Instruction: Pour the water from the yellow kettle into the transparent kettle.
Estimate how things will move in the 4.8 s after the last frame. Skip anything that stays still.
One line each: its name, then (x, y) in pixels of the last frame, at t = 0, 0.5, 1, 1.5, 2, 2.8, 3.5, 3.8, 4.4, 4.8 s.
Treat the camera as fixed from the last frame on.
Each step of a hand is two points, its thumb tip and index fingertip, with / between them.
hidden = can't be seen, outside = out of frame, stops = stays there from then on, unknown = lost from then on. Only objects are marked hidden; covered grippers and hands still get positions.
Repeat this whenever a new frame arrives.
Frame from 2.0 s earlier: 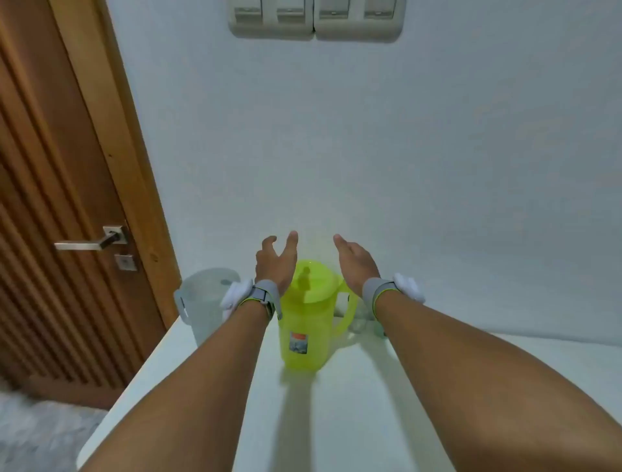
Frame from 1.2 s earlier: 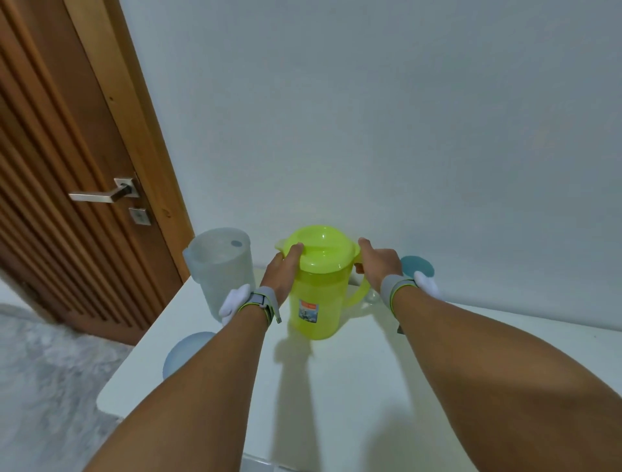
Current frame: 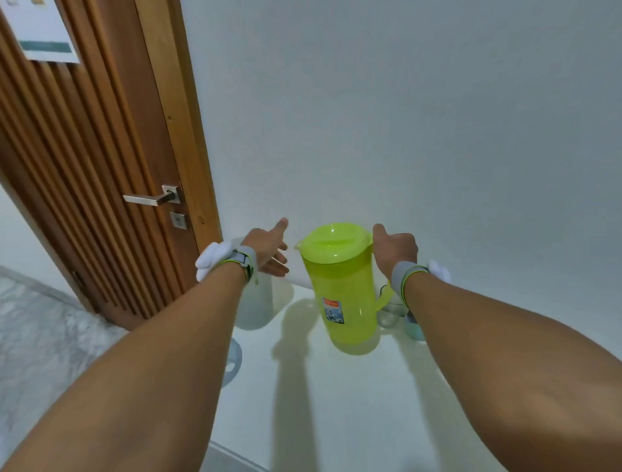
yellow-green plastic kettle with lid: (343, 286) (308, 266) (286, 251) (279, 253) (285, 252) (289, 245) (288, 237) stops
left hand: (288, 220)/(287, 252) (249, 233)/(226, 219) (243, 272)/(236, 251) (242, 274)/(243, 250) (252, 274)/(247, 249) (252, 272)/(254, 250) stops
right hand: (378, 228)/(386, 247) (347, 209)/(352, 227) (322, 187)/(329, 204) (308, 188)/(316, 202) (307, 186)/(318, 197) (301, 179)/(316, 189) (295, 171)/(312, 180) stops

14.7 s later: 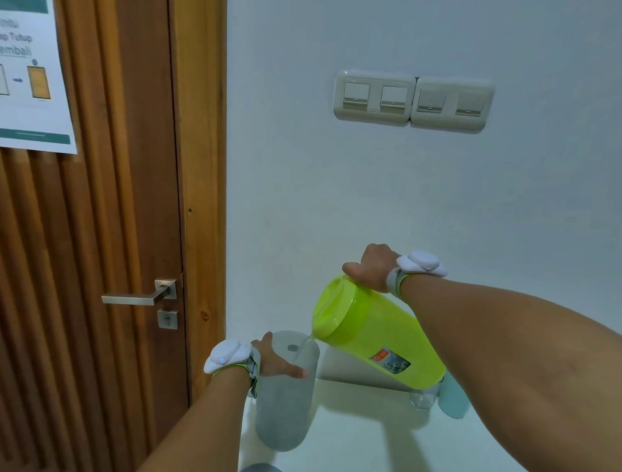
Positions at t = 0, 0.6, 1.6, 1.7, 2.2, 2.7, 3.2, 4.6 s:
left hand: (309, 372)/(280, 344) (308, 372)/(277, 343) (309, 372)/(280, 343) (309, 373)/(279, 343) (309, 373)/(280, 343) (312, 373)/(280, 345) (313, 375)/(294, 345) (312, 374)/(297, 335)

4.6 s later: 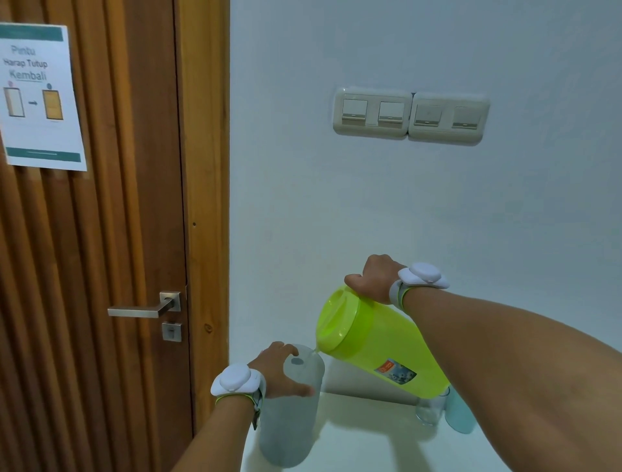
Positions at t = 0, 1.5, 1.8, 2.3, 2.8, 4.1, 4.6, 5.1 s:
left hand: (314, 387)/(300, 347) (314, 386)/(296, 348) (312, 387)/(294, 351) (312, 388)/(291, 356) stops

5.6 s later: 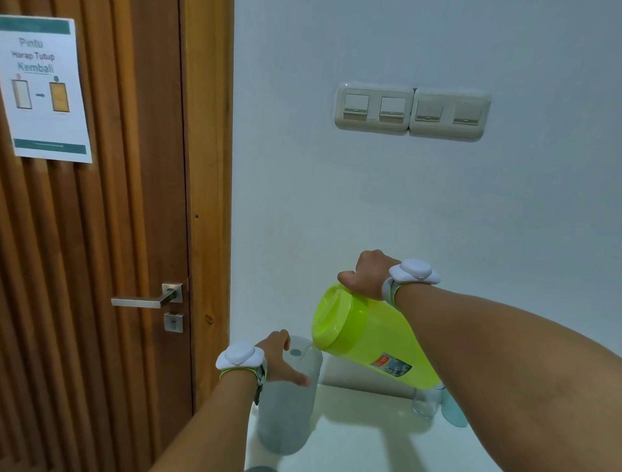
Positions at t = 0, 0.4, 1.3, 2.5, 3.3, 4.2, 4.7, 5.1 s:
yellow-green plastic kettle with lid: (378, 336) (378, 338) (377, 338) (377, 322) (381, 329) stops
left hand: (310, 379)/(287, 349) (309, 379)/(288, 349) (311, 376)/(295, 335) (312, 381)/(296, 353) (313, 382)/(298, 349) (312, 385)/(296, 350) stops

